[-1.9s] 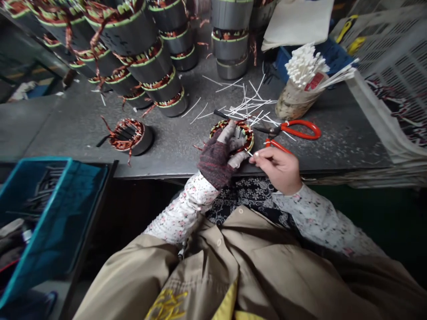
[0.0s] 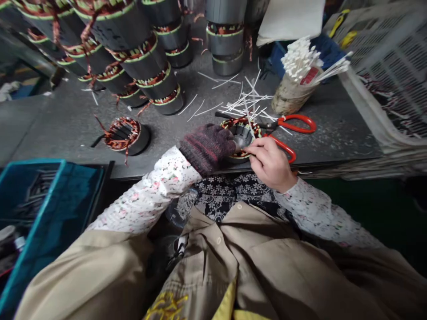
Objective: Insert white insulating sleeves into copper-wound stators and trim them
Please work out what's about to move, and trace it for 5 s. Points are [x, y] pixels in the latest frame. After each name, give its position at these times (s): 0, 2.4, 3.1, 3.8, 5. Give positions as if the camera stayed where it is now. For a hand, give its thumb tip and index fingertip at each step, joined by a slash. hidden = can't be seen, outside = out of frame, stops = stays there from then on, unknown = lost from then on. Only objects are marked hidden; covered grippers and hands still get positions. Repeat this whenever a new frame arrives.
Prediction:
copper-wound stator: [240, 140] [229, 139] stops
white insulating sleeve: hidden [289, 107] [258, 161] [263, 180] [263, 170]
left hand: [230, 156]/[233, 150] [247, 157]/[244, 126] stops
right hand: [253, 156]/[244, 154] [293, 149]/[282, 153] [281, 169]/[270, 180] [270, 174]/[263, 178] [251, 162]/[258, 172]

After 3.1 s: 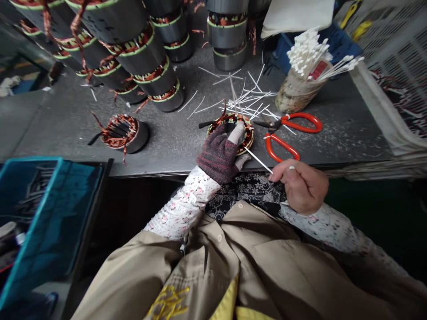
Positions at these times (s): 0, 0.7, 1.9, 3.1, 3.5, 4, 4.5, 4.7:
white insulating sleeve: [260, 161] [264, 182] [263, 171] [252, 162] [251, 153] [245, 151] [244, 151] [239, 151]
left hand: [248, 155]/[245, 123] [249, 155]/[244, 124] [247, 154]/[245, 123] [245, 157]/[243, 123] [242, 148]/[249, 142] [245, 150]/[251, 141] [243, 154]/[252, 144] [244, 154]/[251, 142]
right hand: [284, 171]/[272, 182] [272, 176]/[265, 180] [253, 162]/[259, 172] [241, 154]/[248, 165] [251, 158]/[247, 152] [247, 149]/[257, 160] [245, 151]/[255, 159] [248, 152]/[257, 167]

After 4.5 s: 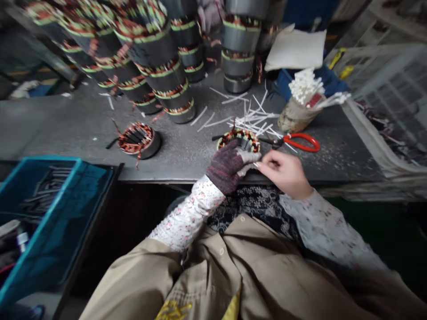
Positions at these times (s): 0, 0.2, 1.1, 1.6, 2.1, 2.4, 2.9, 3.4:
copper-wound stator: [239, 149] [239, 151] [240, 153] [237, 154] [238, 154] [241, 154] [217, 148] [143, 20]
red-handled scissors: [286, 145] [286, 145] [286, 145] [292, 156] [291, 161] [284, 172] [281, 149] [283, 146]
white insulating sleeve: [256, 164] [254, 164] [268, 146] [255, 150] [255, 150] [255, 150] hidden hidden
left hand: [253, 168]/[262, 159] [254, 168]/[260, 158] [254, 172]/[250, 158] [251, 178]/[241, 165] [251, 177]/[242, 164] [250, 178]/[243, 163] [213, 142]/[221, 133] outside
right hand: [255, 165]/[263, 173] [259, 166]/[265, 180] [269, 154]/[275, 151] [282, 155]/[277, 140] [282, 163]/[277, 150] [278, 173]/[270, 162] [276, 158]/[275, 151] [275, 160]/[273, 154]

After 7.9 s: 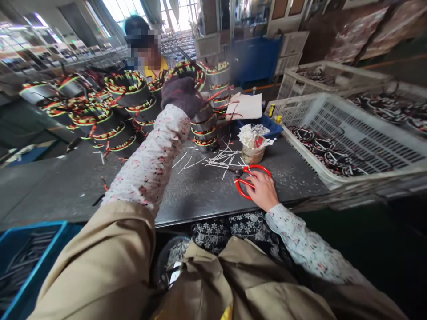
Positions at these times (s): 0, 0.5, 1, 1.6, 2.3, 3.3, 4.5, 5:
copper-wound stator: hidden [199, 172] [208, 191] [212, 188] [210, 189] [208, 190] [214, 191] [217, 191]
red-handled scissors: [247, 177] [256, 180] stops
white insulating sleeve: hidden hidden [270, 143] [213, 201] [232, 209] [223, 199] [225, 179] [226, 182]
right hand: [247, 183]/[243, 179] [269, 157]/[270, 157] [272, 138]/[278, 144] [222, 232]/[217, 236] [246, 228]/[247, 233] [221, 198]/[227, 203] [219, 205]/[220, 201] [233, 187]/[235, 187]

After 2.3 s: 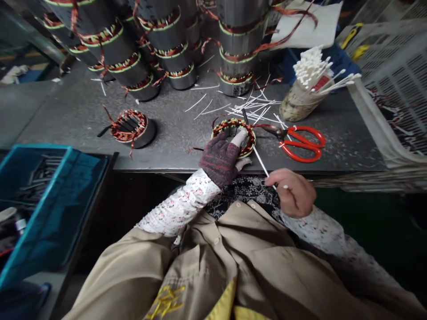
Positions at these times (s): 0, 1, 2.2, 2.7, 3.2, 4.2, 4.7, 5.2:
copper-wound stator: [234, 140] [234, 140] [240, 143] [243, 144] [239, 143] [236, 140] stops
white insulating sleeve: [263, 166] [251, 155] [256, 131] [260, 134] hidden hidden hidden hidden
white insulating sleeve: hidden hidden hidden hidden [330, 78] [253, 153] [248, 154] [263, 155]
left hand: [248, 159]/[246, 130] [249, 153]/[254, 148] [239, 156]/[247, 143] [232, 156]/[235, 156] [249, 162]/[245, 156] [246, 149]/[249, 141] [247, 153]/[252, 145] [250, 153]/[245, 153]
right hand: [276, 190]/[275, 195] [248, 153]/[254, 160] [242, 161]/[243, 158] [269, 142]/[271, 142] [335, 71]/[325, 72] [257, 153]/[249, 159] [248, 153]/[256, 163] [281, 153]/[283, 171]

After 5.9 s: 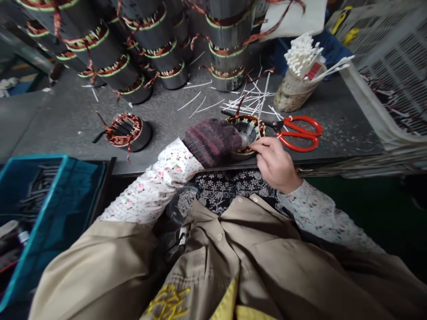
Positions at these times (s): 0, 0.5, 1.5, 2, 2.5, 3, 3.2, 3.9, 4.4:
copper-wound stator: [244, 137] [245, 135] [241, 134] [236, 134] stops
white insulating sleeve: hidden hidden hidden [262, 159] [272, 165] [268, 142] [265, 152] [263, 171] [264, 159]
left hand: [235, 151]/[240, 145] [240, 155]/[239, 149] [248, 157]/[242, 149] [251, 153]/[245, 141] [250, 152]/[249, 121] [250, 152]/[252, 122] [250, 152]/[249, 127] [254, 143]/[243, 146] [249, 151]/[246, 141]
right hand: [258, 157]/[245, 150] [334, 71]/[337, 81] unknown

